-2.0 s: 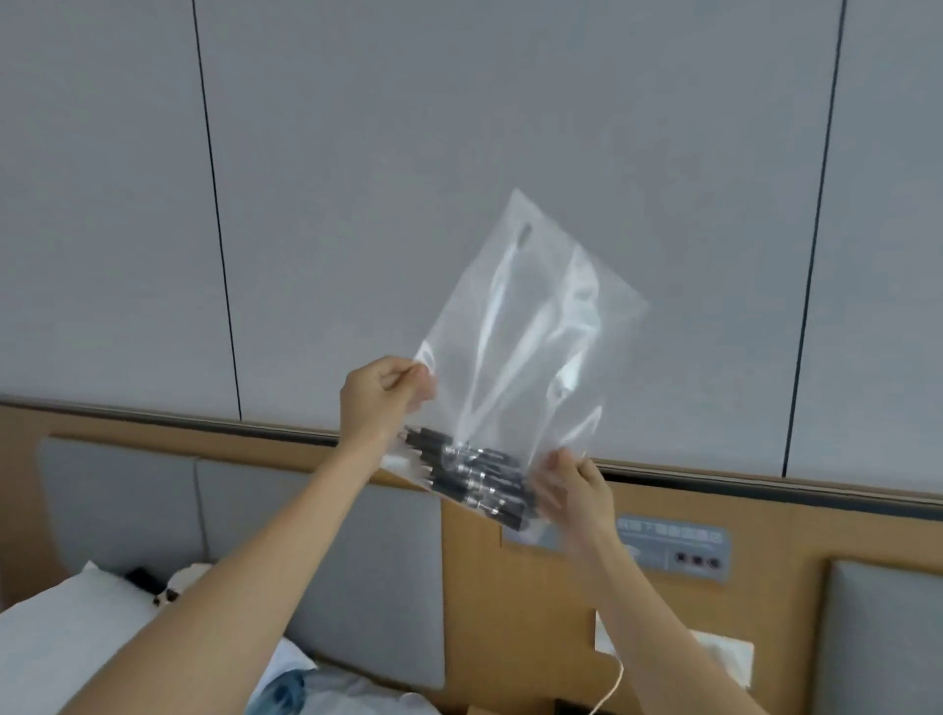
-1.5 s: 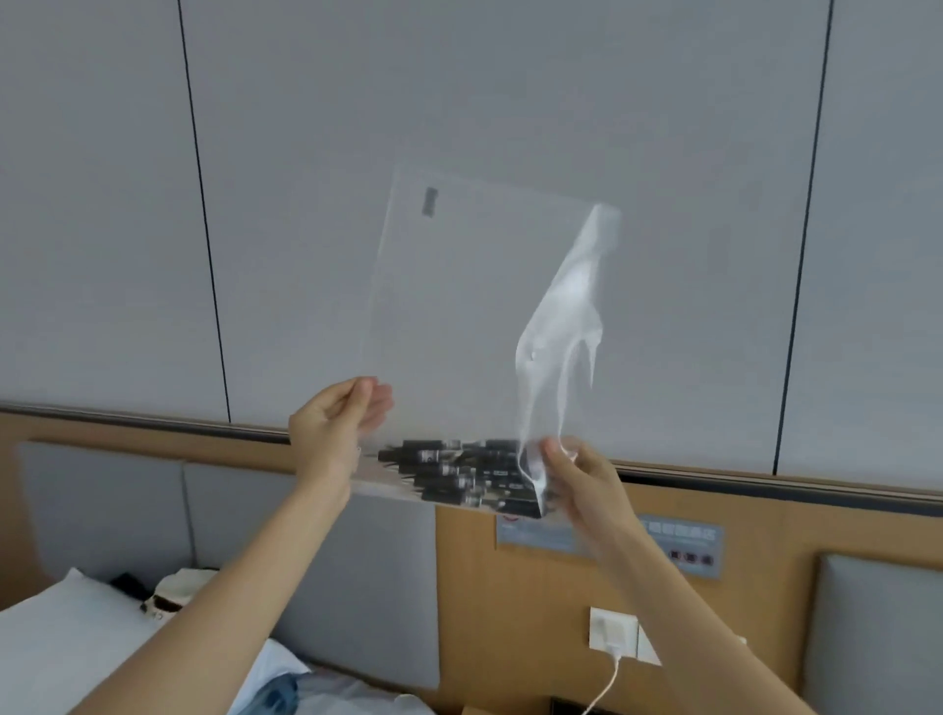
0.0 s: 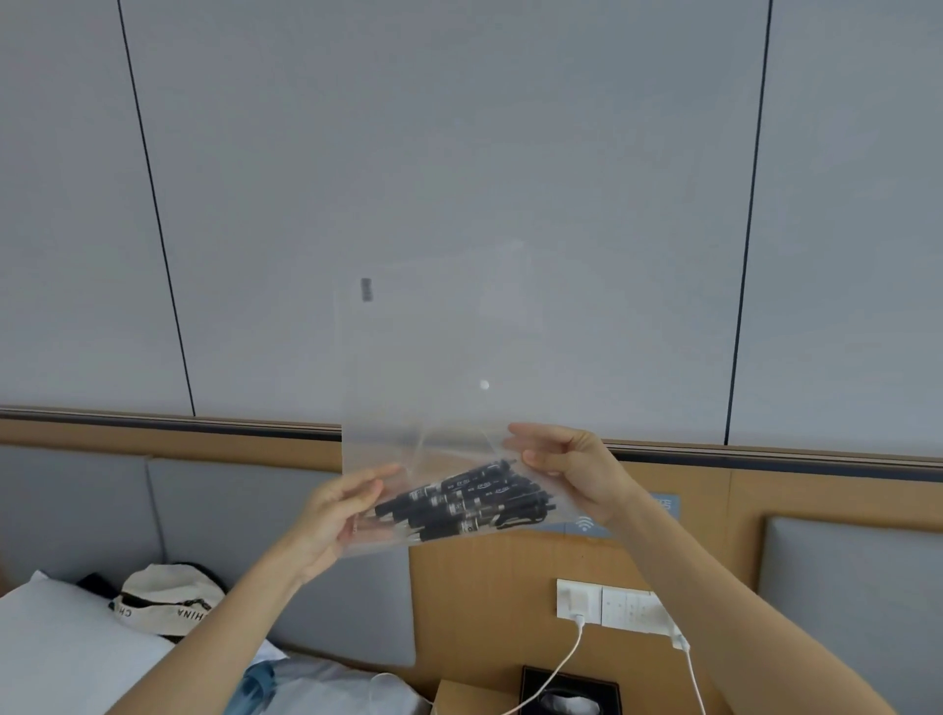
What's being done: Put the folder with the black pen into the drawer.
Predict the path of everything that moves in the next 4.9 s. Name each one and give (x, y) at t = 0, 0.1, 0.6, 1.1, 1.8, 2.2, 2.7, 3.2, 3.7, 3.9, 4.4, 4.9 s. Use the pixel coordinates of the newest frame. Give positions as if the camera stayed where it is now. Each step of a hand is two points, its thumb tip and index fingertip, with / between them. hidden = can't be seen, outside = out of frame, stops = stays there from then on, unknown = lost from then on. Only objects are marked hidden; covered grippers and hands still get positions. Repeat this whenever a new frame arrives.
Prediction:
clear folder with black pens: (446, 405) (446, 409) (451, 397) (446, 400) (455, 410) (468, 397) (476, 447) (501, 508) (491, 522) (477, 537) (460, 601) (485, 662)
left hand: (385, 491)/(401, 472) (397, 490)/(401, 471) (406, 499)/(421, 472) (394, 496)/(409, 489) (386, 496)/(408, 484) (350, 474)/(406, 471) (398, 496)/(417, 498) (388, 554)/(413, 500) (370, 567)/(394, 513) (355, 575)/(380, 520) (339, 603)/(367, 548) (337, 611)/(361, 559)
right hand: (526, 463)/(510, 434) (524, 462)/(509, 432) (522, 481)/(510, 474) (509, 476)/(503, 462) (532, 475)/(515, 454) (546, 477)/(525, 455) (546, 487)/(527, 463) (547, 483)/(531, 477) (555, 482)/(533, 473) (584, 467)/(551, 468) (586, 450)/(570, 505) (562, 458)/(530, 506)

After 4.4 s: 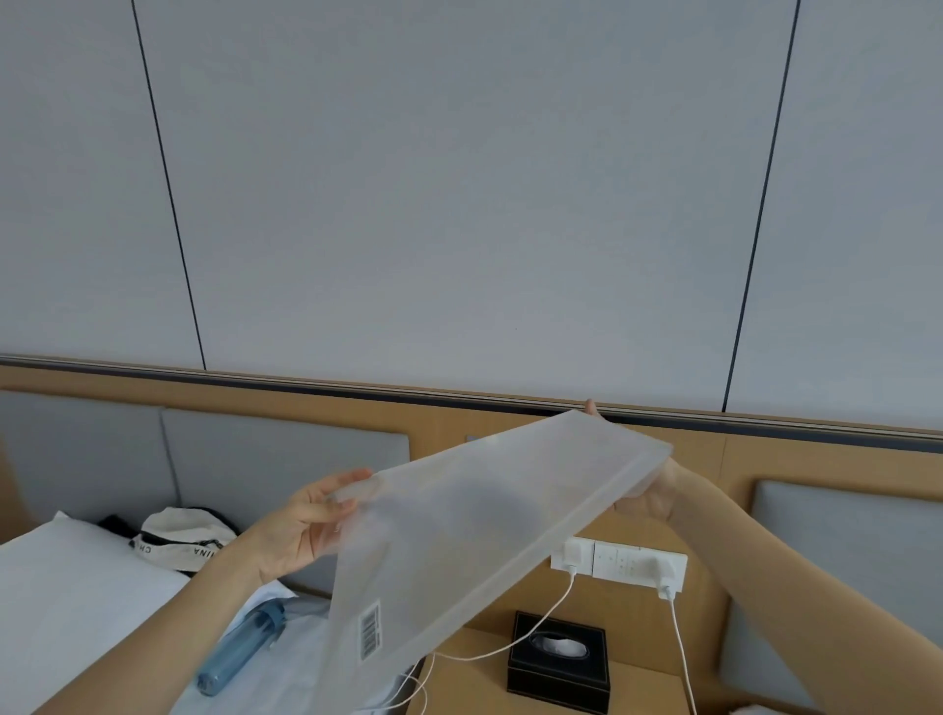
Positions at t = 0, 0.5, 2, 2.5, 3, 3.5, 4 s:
clear folder with black pens: (464, 531) (485, 587) (485, 603) (480, 619) (471, 634) (445, 529) (448, 491)
left hand: (352, 528)/(377, 485) (350, 536)/(371, 496) (379, 521)/(384, 500) (402, 521)/(407, 500) (408, 535)/(408, 500) (445, 524)/(424, 484) (463, 511)/(421, 450)
right hand: (588, 400)/(570, 447) (564, 408)/(531, 455) (539, 527)/(508, 485) (501, 567)/(494, 523) (486, 628)/(472, 605) (456, 510)/(479, 488) (452, 491)/(431, 479)

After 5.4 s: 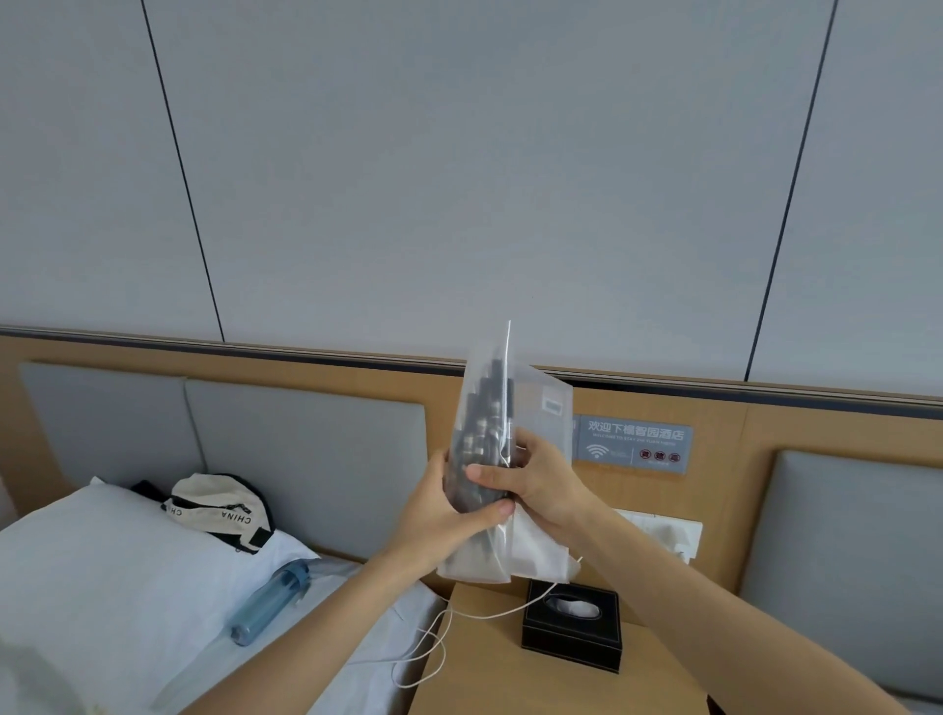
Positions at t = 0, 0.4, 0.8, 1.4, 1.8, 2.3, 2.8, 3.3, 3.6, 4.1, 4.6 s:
clear folder with black pens: (498, 450) (496, 442) (512, 446) (478, 447) (469, 455) (463, 432) (466, 430) (493, 423) (488, 442) (525, 470) (432, 530)
left hand: (515, 505)/(480, 452) (517, 501)/(491, 455) (523, 499)/(506, 480) (486, 490)/(473, 485) (467, 501)/(460, 487) (484, 481)/(465, 477) (497, 487)/(471, 465) (473, 439)/(502, 445) (506, 477)/(487, 466) (532, 522)/(510, 486) (445, 609)/(432, 567)
right hand: (466, 476)/(469, 439) (481, 466)/(475, 437) (475, 458)/(473, 435) (558, 426)/(545, 424) (563, 452)/(529, 447) (524, 479)/(473, 495) (491, 511)/(473, 499) (498, 502)/(477, 487) (481, 518)/(476, 520) (516, 447)/(509, 418) (408, 503)/(420, 477)

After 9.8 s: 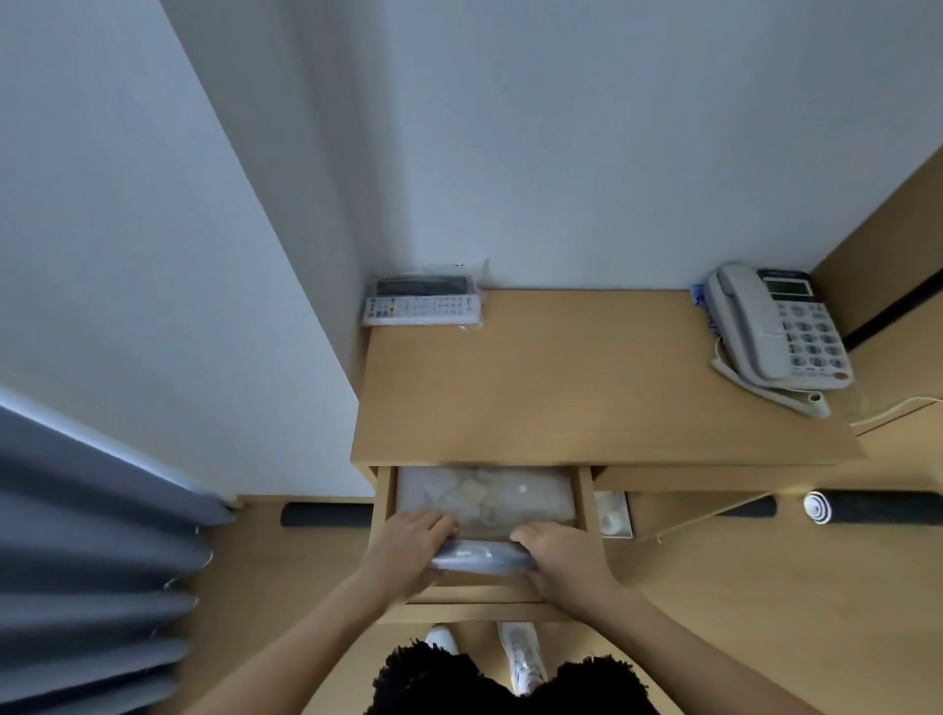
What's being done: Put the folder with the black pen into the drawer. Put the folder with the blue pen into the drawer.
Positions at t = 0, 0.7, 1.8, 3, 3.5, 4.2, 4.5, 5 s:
clear folder with black pens: (480, 556) (491, 556) (483, 578) (486, 593) (488, 585) (502, 591) hidden hidden
left hand: (439, 604)/(454, 550) (446, 612)/(457, 555) (470, 589)/(471, 557) (426, 652)/(457, 573) (444, 641)/(465, 551) (585, 511)/(590, 483) (799, 630)/(788, 569) outside
right hand: (524, 554)/(509, 536) (530, 554)/(523, 539) (520, 586)/(513, 557) (545, 643)/(522, 580) (535, 646)/(513, 552) (621, 565)/(645, 510) (816, 666)/(872, 615) outside

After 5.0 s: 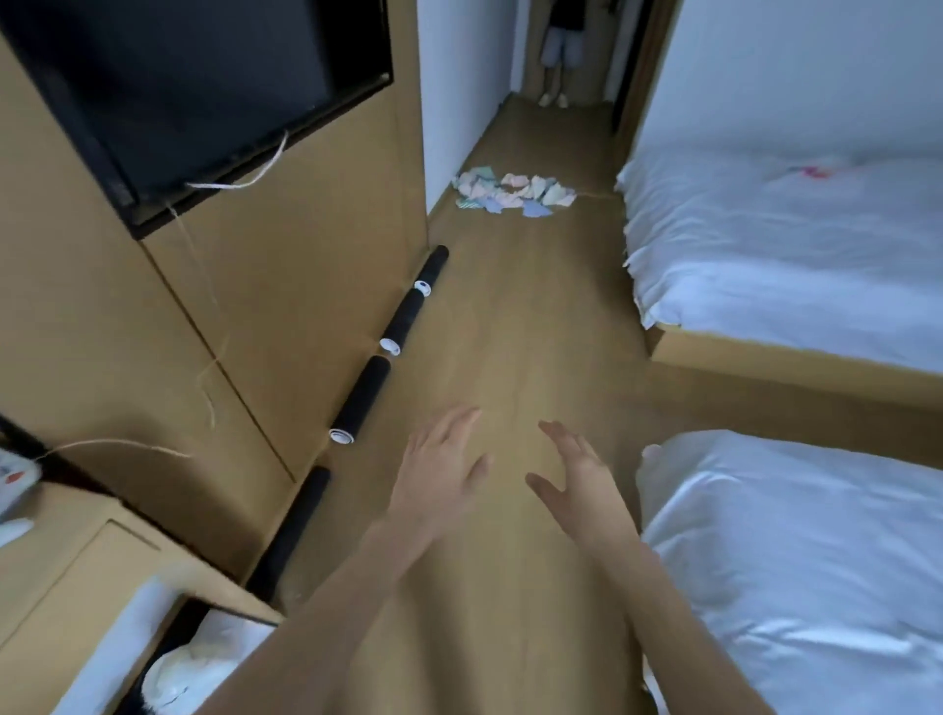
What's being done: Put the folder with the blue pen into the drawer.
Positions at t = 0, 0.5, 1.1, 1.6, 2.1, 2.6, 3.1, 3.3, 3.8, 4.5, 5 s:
left hand: (489, 446)/(478, 400) (631, 311)/(629, 291) (771, 267)/(783, 253) (895, 236)/(911, 228) outside outside outside outside outside outside outside
right hand: (526, 476)/(539, 419) (653, 350)/(674, 322) (788, 299)/(813, 291) (914, 266)/outside outside outside outside outside outside outside outside

